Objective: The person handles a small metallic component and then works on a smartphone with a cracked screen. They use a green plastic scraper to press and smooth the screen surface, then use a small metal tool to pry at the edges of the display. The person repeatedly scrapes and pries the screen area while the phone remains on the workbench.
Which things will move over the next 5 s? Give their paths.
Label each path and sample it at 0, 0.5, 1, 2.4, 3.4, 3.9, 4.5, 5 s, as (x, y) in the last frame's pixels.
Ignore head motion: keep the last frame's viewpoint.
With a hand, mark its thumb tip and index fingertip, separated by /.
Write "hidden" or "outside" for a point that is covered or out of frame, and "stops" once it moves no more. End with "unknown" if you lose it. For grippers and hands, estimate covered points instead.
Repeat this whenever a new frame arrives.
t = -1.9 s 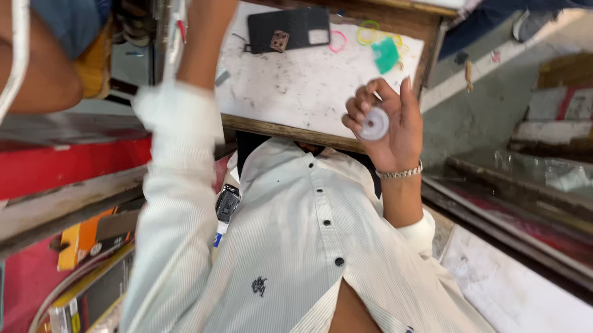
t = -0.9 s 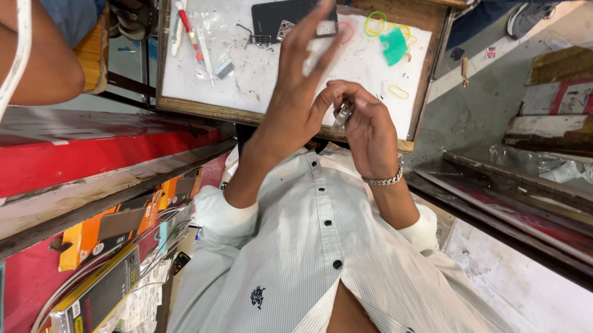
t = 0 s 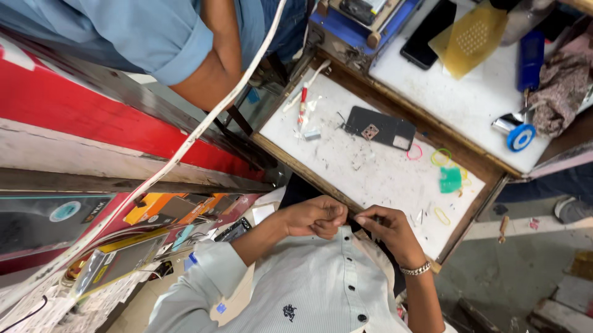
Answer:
small wire spool with green and white label: (366, 226) (378, 213) (381, 217) (391, 205) (381, 217) (380, 218) (394, 208) (390, 219)
left hand: (339, 207)/(333, 226) (353, 178)/(375, 186) (352, 221)/(337, 231) (348, 206)/(338, 205) (323, 176)/(346, 172) (348, 207)/(355, 189) (343, 200)/(338, 200) (336, 187)/(336, 187)
right hand: (361, 220)/(356, 220) (361, 210)/(359, 208) (359, 227)/(370, 216) (377, 201)/(392, 190) (364, 218)/(367, 206) (364, 215)/(371, 209) (378, 202)/(385, 198) (372, 219)/(376, 217)

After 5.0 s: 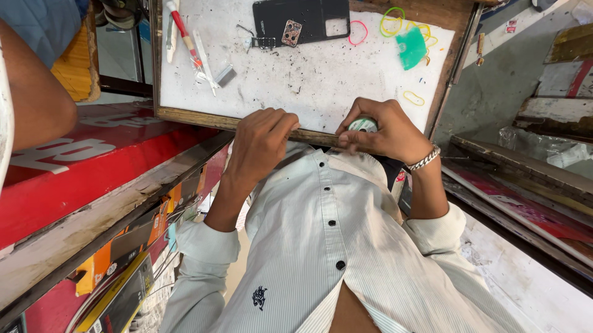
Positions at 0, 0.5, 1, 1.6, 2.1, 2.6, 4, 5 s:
small wire spool with green and white label: (363, 127) (370, 109) (376, 92) (380, 81) (378, 80) (378, 83) (382, 73) (385, 73)
left hand: (292, 124)/(291, 125) (295, 110)/(288, 111) (319, 84)/(317, 82) (325, 77)/(321, 76) (325, 75)/(320, 75) (325, 77)/(320, 78) (322, 65)/(316, 68) (324, 65)/(319, 68)
right hand: (345, 136)/(348, 131) (355, 99)/(345, 90) (363, 82)/(357, 73) (365, 74)/(363, 67) (363, 74)/(362, 67) (365, 75)/(365, 70) (361, 65)/(368, 60) (363, 65)/(370, 60)

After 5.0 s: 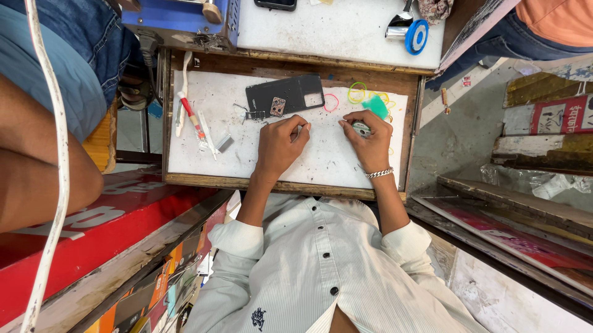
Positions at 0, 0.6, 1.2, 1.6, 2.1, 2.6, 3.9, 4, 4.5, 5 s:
small wire spool with green and white label: (361, 129) (361, 128) (361, 128) (361, 129) (362, 128) (362, 129) (347, 125) (347, 121) (410, 116) (398, 118)
left hand: (309, 126)/(304, 128) (309, 126)/(304, 129) (308, 126)/(304, 129) (309, 126)/(304, 128) (308, 126)/(305, 129) (309, 126)/(305, 129) (285, 107)/(281, 107) (285, 106)/(282, 106) (226, 87)/(229, 72) outside
right hand: (342, 123)/(347, 119) (342, 124)/(347, 120) (341, 123)/(346, 119) (341, 123)/(348, 118) (342, 123)/(347, 119) (342, 123)/(348, 119) (325, 120)/(328, 116) (326, 117)/(329, 113) (395, 97)/(399, 98) (385, 102)/(389, 102)

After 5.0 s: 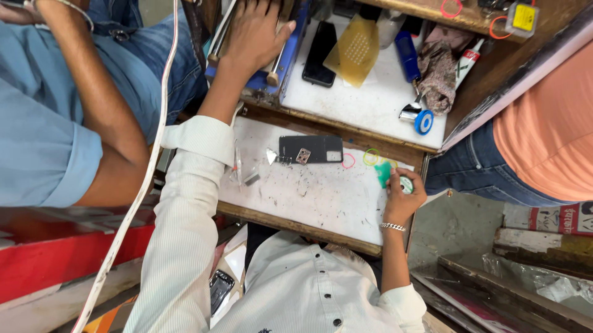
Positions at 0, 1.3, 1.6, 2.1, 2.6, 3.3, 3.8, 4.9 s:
left hand: (294, 23)/outside (289, 31)/(273, 11) (291, 25)/(276, 8) (296, 18)/outside (294, 22)/(278, 5) (292, 21)/(277, 3) (291, 20)/outside (292, 18)/outside

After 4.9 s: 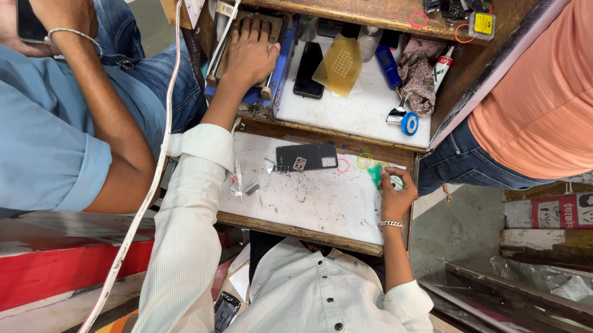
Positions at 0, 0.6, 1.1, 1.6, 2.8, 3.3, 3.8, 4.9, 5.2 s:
small wire spool with green and white label: (396, 182) (397, 182) (395, 181) (395, 181) (393, 181) (396, 182) (408, 190) (419, 232) (408, 222)
black smartphone with cracked screen: hidden hidden (248, 57) (246, 61) (315, 192) (329, 205) (333, 208) stops
left hand: (281, 39)/(267, 14) (279, 50)/(262, 22) (268, 67)/(252, 35) (242, 97)/(253, 61) (303, 202)/(308, 193) (328, 223)/(320, 206) (333, 218)/(328, 193) (300, 233)/(309, 231) (295, 266)/(292, 283)
right hand: (383, 167)/(386, 167) (383, 167)/(386, 167) (381, 167)/(385, 167) (381, 166)/(384, 167) (379, 168)/(383, 170) (381, 169)/(386, 171) (386, 179)/(393, 180) (398, 225)/(399, 221) (381, 217)/(384, 213)

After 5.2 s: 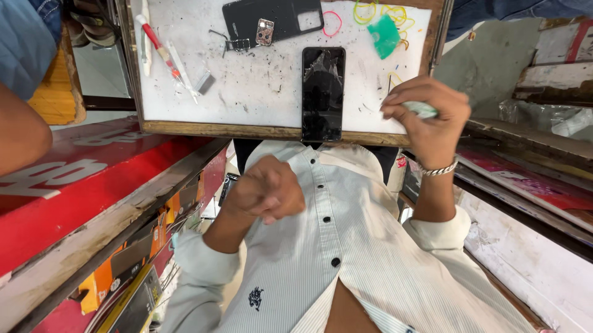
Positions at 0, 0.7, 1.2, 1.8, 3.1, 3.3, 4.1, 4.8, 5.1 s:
small wire spool with green and white label: (420, 109) (369, 125) (368, 129) (366, 132) (376, 93) (383, 92) (376, 54) (374, 57) (373, 68)
left hand: (280, 186)/(280, 204) (304, 139)/(309, 127) (298, 123)/(300, 128) (286, 117)/(296, 89) (292, 96)/(312, 72) (303, 98)/(310, 63) (299, 97)/(308, 43) (279, 73)/(289, 63) (301, 100)/(284, 84)
right hand: (385, 104)/(388, 100) (341, 133)/(350, 124) (369, 92)/(365, 83) (345, 127)/(340, 120) (350, 91)/(350, 82) (353, 97)/(352, 89) (367, 68)/(349, 54) (350, 66)/(352, 60) (353, 78)/(349, 69)

